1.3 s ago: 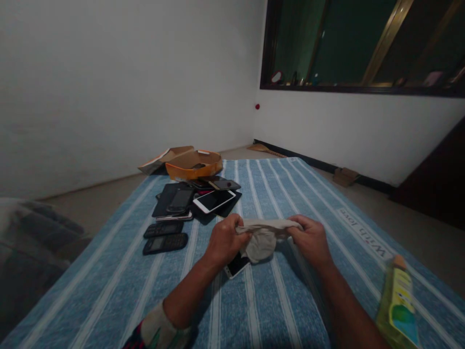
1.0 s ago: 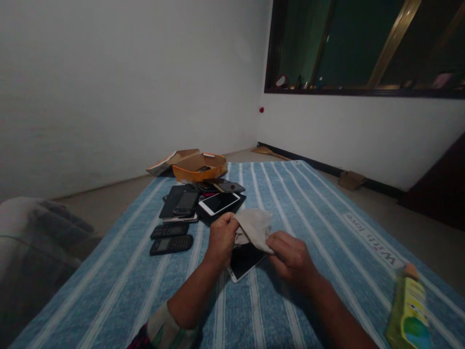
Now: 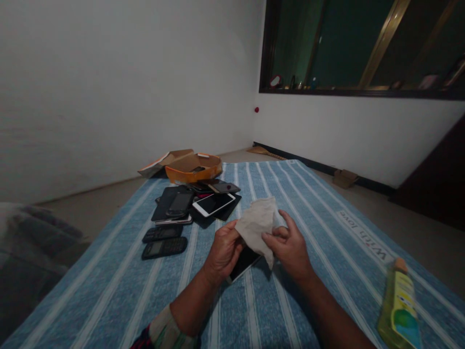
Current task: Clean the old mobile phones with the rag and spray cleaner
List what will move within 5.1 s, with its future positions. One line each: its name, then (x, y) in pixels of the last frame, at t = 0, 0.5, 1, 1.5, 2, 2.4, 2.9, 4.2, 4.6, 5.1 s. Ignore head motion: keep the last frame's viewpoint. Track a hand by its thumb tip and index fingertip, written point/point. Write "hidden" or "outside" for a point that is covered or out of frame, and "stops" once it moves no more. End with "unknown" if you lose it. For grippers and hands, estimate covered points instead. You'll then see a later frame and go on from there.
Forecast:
light grey cleaning rag: (258, 226) (255, 249) (265, 251) (267, 246) (260, 246) (254, 235) (263, 245) (263, 243) (260, 241) (263, 238)
left hand: (252, 225)/(253, 222) (260, 229)/(260, 227) (263, 234)/(266, 231) (265, 256)/(269, 246) (256, 248)/(266, 234) (250, 237)/(251, 232) (261, 242)/(260, 229) (261, 234)/(262, 238) (260, 232)/(259, 230) (260, 231)/(259, 229)
right hand: (263, 234)/(278, 210) (257, 242)/(255, 232) (262, 241)/(261, 236) (265, 240)/(263, 238) (272, 233)/(262, 237) (267, 229)/(268, 219) (260, 246)/(260, 243) (264, 231)/(257, 246) (262, 251)/(261, 225) (263, 245)/(266, 241)

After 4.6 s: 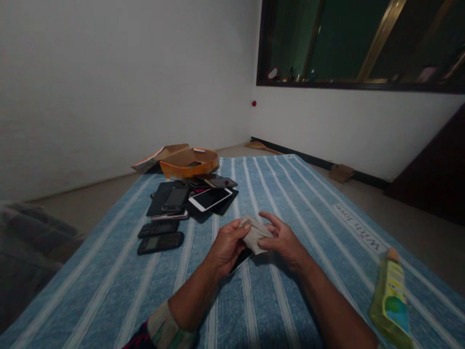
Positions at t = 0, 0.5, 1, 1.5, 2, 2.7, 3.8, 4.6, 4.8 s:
light grey cleaning rag: (256, 235) (259, 232) (255, 234) (256, 240) (256, 231) (246, 219) (257, 228) (255, 230) (259, 231)
yellow-green spray cleaner bottle: (390, 299) (390, 299) (390, 299) (390, 299) (390, 299) hidden (305, 292) (368, 288) (364, 287)
left hand: (255, 226)/(255, 225) (255, 225)/(255, 223) (257, 233)/(256, 229) (256, 238)/(258, 233) (260, 240)/(261, 231) (247, 226)/(247, 218) (261, 236)/(262, 231) (257, 234)/(258, 230) (260, 236)/(261, 232)
right hand: (258, 245)/(257, 219) (259, 239)/(261, 235) (254, 243)/(261, 241) (257, 247)/(258, 234) (257, 234)/(258, 231) unknown

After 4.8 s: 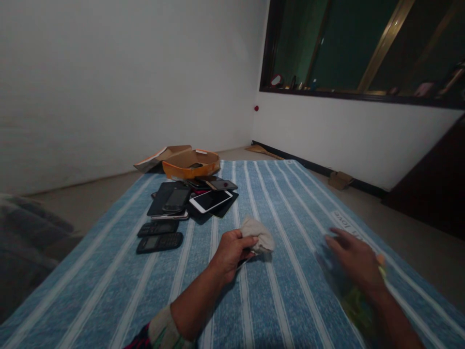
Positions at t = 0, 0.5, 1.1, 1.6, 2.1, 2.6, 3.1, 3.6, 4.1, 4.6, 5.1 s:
light grey cleaning rag: (259, 235) (249, 232) (241, 242) (251, 232) (244, 235) (242, 239) (232, 248) (232, 242) (244, 232) (245, 233) (243, 238)
white smartphone with black screen: (246, 260) (246, 260) (228, 255) (236, 250) (232, 254) (231, 256) (241, 249) (242, 246) (237, 250) stops
left hand: (260, 240)/(261, 236) (253, 243)/(255, 233) (232, 277)/(232, 242) (233, 278)/(234, 238) (234, 277)/(232, 231) (232, 279)/(231, 236) (233, 275)/(223, 260) (227, 271)/(227, 257) (229, 269)/(230, 247) (230, 265)/(235, 249) (235, 262)/(233, 256)
right hand: (326, 237)/(325, 231) (251, 236)/(248, 229) (239, 258)/(239, 255) (252, 242)/(246, 238) (243, 246)/(238, 245) (242, 250)/(237, 249) (236, 256)/(231, 255) (234, 253)/(227, 249) (247, 241)/(238, 234) (247, 246)/(238, 241) (249, 247)/(240, 244)

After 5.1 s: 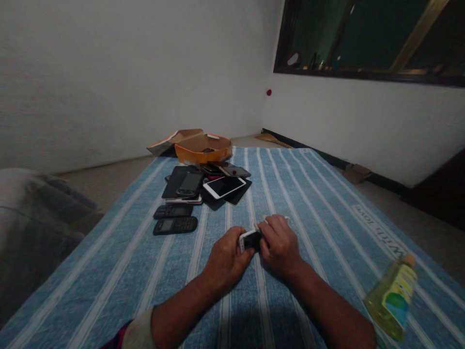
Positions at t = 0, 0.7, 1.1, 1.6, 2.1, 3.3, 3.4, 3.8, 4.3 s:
light grey cleaning rag: (259, 225) (237, 220) (257, 210) (253, 207) (265, 202) (271, 200) (270, 200) (263, 205) (237, 220)
white smartphone with black screen: (254, 238) (258, 214) (249, 220) (250, 218) (253, 217) (254, 217) (254, 217) (252, 220) (260, 212)
left hand: (250, 248)/(248, 242) (237, 227)/(237, 235) (239, 228)/(240, 230) (239, 226)/(240, 230) (239, 227)/(239, 231) (238, 228)/(239, 231) (239, 228)/(239, 232) (240, 227)/(240, 231) (238, 226)/(237, 234)
right hand: (265, 234)/(256, 230) (239, 229)/(230, 224) (257, 218)/(248, 213) (252, 220)/(243, 215) (268, 209)/(258, 205) (269, 207)/(262, 206) (268, 207)/(261, 206) (263, 211)/(255, 209) (238, 227)/(234, 223)

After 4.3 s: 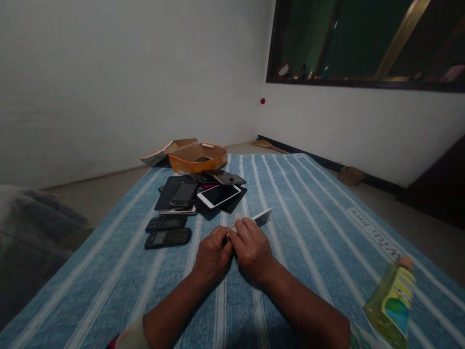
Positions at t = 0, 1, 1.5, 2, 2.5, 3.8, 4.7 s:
light grey cleaning rag: (232, 230) (251, 217) (250, 217) (265, 209) (269, 207) (251, 224) (250, 226)
white smartphone with black screen: (256, 220) (246, 229) (245, 228) (249, 227) (251, 225) (250, 229) (251, 231)
left hand: (234, 236)/(232, 245) (235, 238)/(235, 241) (236, 237)/(236, 241) (235, 238)/(236, 242) (236, 239)/(237, 242) (243, 239)/(243, 239) (245, 241)/(244, 244)
right hand: (233, 237)/(229, 234) (252, 224)/(246, 221) (248, 226)/(242, 223) (266, 214)/(259, 213) (266, 214)/(261, 214) (250, 231)/(245, 235) (250, 235)/(243, 239)

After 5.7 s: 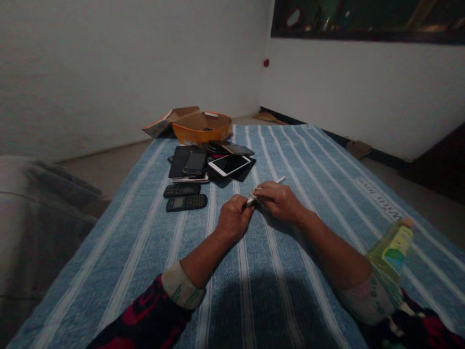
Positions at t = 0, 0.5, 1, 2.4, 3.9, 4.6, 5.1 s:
light grey cleaning rag: (254, 196) (252, 197) (254, 196) (268, 198) (257, 202) (258, 198) (265, 189)
white smartphone with black screen: (262, 193) (261, 193) (265, 191) (261, 194) (260, 193) (260, 193) (258, 184)
left hand: (251, 206)/(249, 212) (250, 207)/(248, 212) (252, 205)/(251, 210) (255, 204)/(252, 209) (251, 205)/(250, 211) (248, 205)/(246, 212) (249, 195)/(253, 199)
right hand: (260, 197)/(252, 200) (257, 200)/(248, 204) (261, 199)/(251, 203) (269, 194)/(263, 198) (261, 198)/(251, 202) (268, 193)/(255, 193) (275, 184)/(259, 177)

